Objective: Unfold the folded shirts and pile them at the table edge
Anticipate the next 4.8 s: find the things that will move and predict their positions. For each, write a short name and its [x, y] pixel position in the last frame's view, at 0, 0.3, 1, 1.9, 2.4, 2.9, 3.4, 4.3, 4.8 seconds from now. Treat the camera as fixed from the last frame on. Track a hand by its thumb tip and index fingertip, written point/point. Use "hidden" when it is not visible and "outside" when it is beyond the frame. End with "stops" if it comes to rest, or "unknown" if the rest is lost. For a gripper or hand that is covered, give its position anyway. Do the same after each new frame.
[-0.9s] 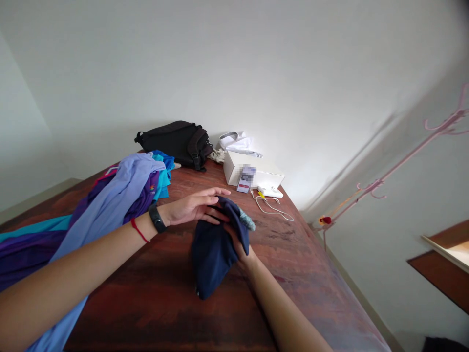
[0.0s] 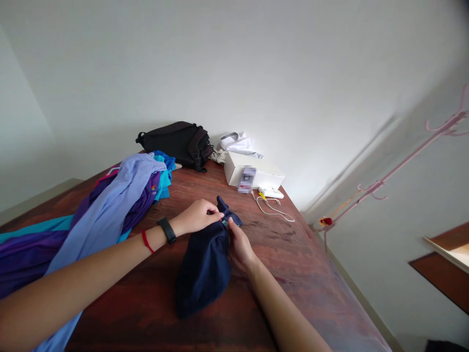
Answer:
navy blue shirt: [206, 260] [207, 260] [215, 232] [220, 244] [171, 227] [192, 276] [200, 277] [206, 277] [205, 281]
left hand: [226, 214]/[220, 223] [227, 210]/[228, 214] [193, 177]/[190, 178] [204, 237]/[201, 238] unknown
right hand: [228, 217]/[214, 221] [229, 216]/[217, 218] [243, 215]/[245, 213] unknown

